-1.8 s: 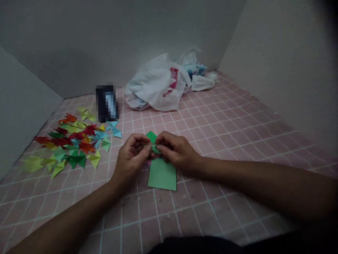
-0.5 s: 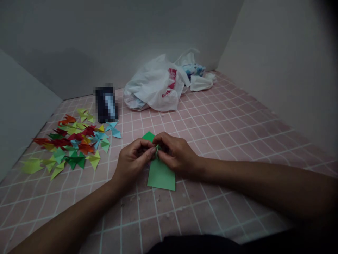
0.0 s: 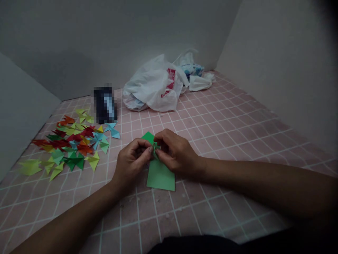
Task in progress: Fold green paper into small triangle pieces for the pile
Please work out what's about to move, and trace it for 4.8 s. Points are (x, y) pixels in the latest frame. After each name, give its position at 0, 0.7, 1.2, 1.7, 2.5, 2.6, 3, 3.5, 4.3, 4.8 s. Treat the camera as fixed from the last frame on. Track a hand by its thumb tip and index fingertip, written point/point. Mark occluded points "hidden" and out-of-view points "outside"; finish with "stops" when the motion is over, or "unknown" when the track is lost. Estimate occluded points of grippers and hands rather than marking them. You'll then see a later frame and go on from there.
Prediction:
small light green folded paper: (155, 149) (154, 150) (155, 150) (153, 149) (156, 156) (154, 152) (152, 148) (155, 152) stops
left hand: (153, 149)/(152, 150) (154, 149)/(152, 150) (154, 151)/(153, 153) (152, 148)/(151, 150) (155, 151)/(152, 145) (151, 148)/(147, 143) (152, 147)/(147, 136) (153, 149)/(151, 146) (152, 148)/(151, 148) (155, 152)/(152, 151)
right hand: (159, 149)/(156, 148) (158, 149)/(157, 153) (158, 149)/(156, 153) (156, 150)/(154, 150) (158, 148)/(157, 152) (159, 143)/(157, 146) (153, 146)/(156, 150) (154, 146)/(156, 151) (152, 150)/(157, 153) (154, 150)/(161, 155)

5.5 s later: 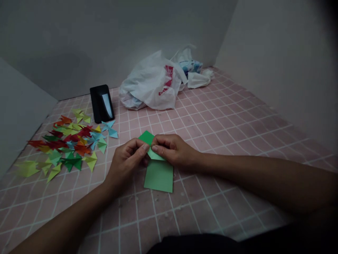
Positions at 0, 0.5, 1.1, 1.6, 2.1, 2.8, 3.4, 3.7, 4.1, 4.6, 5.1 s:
small light green folded paper: (153, 153) (150, 147) (144, 144) (144, 152) (145, 150) (148, 143) (153, 147) stops
left hand: (150, 146)/(148, 155) (149, 143)/(149, 146) (142, 140)/(141, 150) (141, 143)/(142, 149) (137, 139)/(139, 142) (151, 147)/(145, 144) (155, 151)/(152, 156) (158, 155)/(155, 159) (158, 155)/(156, 157) (153, 152)/(151, 158) (154, 151)/(152, 162)
right hand: (151, 149)/(160, 155) (151, 146)/(158, 153) (144, 151)/(153, 153) (150, 154)/(156, 159) (155, 149)/(159, 157) (153, 149)/(158, 148) (157, 146)/(161, 148) (158, 146)/(162, 149) (157, 147)/(162, 151) (153, 158)/(159, 151) (153, 156)/(158, 151)

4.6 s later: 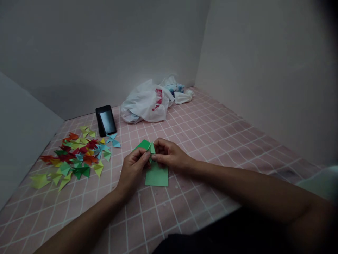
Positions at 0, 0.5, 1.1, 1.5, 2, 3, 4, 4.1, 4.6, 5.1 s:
right hand: (151, 157)/(155, 153) (151, 156)/(155, 152) (154, 149)/(158, 154) (158, 150)/(158, 155) (158, 152)/(160, 156) (155, 151)/(155, 154) (155, 151)/(156, 153) (155, 152)/(157, 154) (154, 150)/(156, 153) (154, 148)/(157, 154)

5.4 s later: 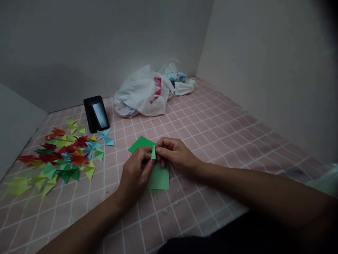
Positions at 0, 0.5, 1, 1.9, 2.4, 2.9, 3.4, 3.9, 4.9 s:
right hand: (154, 150)/(156, 153) (155, 146)/(159, 154) (154, 149)/(157, 153) (154, 153)/(156, 153) (155, 158)/(156, 163) (154, 157)/(154, 161) (156, 158)/(155, 161) (155, 157)/(155, 162) (157, 162)/(156, 166)

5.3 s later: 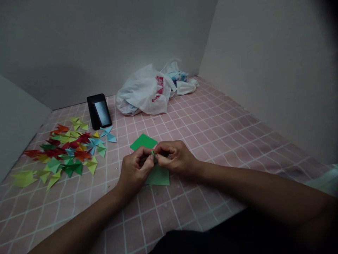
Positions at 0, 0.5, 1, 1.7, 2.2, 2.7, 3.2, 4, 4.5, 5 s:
left hand: (153, 156)/(155, 158) (152, 154)/(152, 158) (151, 153)/(155, 154) (149, 151)/(151, 158) (151, 152)/(151, 155) (152, 151)/(152, 156) (152, 151)/(152, 146) (155, 154)/(154, 155) (152, 152)/(153, 157) (147, 150)/(149, 152)
right hand: (157, 157)/(156, 161) (157, 155)/(157, 159) (156, 152)/(157, 156) (154, 153)/(156, 155) (152, 154)/(155, 156) (153, 154)/(156, 156) (158, 157)/(160, 159) (154, 152)/(157, 155) (156, 156)/(157, 157) (158, 152)/(159, 152)

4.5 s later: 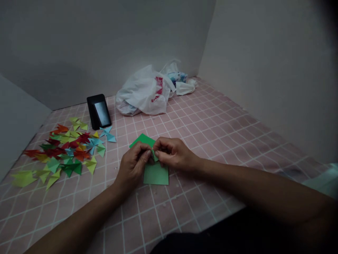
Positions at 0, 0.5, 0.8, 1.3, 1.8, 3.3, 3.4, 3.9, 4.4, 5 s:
left hand: (151, 152)/(152, 156) (146, 150)/(148, 152) (148, 151)/(150, 153) (151, 154)/(153, 154) (148, 152)/(150, 153) (149, 153)/(151, 155) (149, 152)/(152, 155) (146, 150)/(147, 152) stops
right hand: (155, 155)/(156, 156) (157, 151)/(158, 151) (156, 154)/(156, 154) (156, 156)/(158, 158) (154, 153)/(155, 156) (154, 155)/(156, 158) (155, 155)/(156, 158) (157, 150)/(158, 152) (150, 155)/(155, 149) (153, 151)/(156, 153)

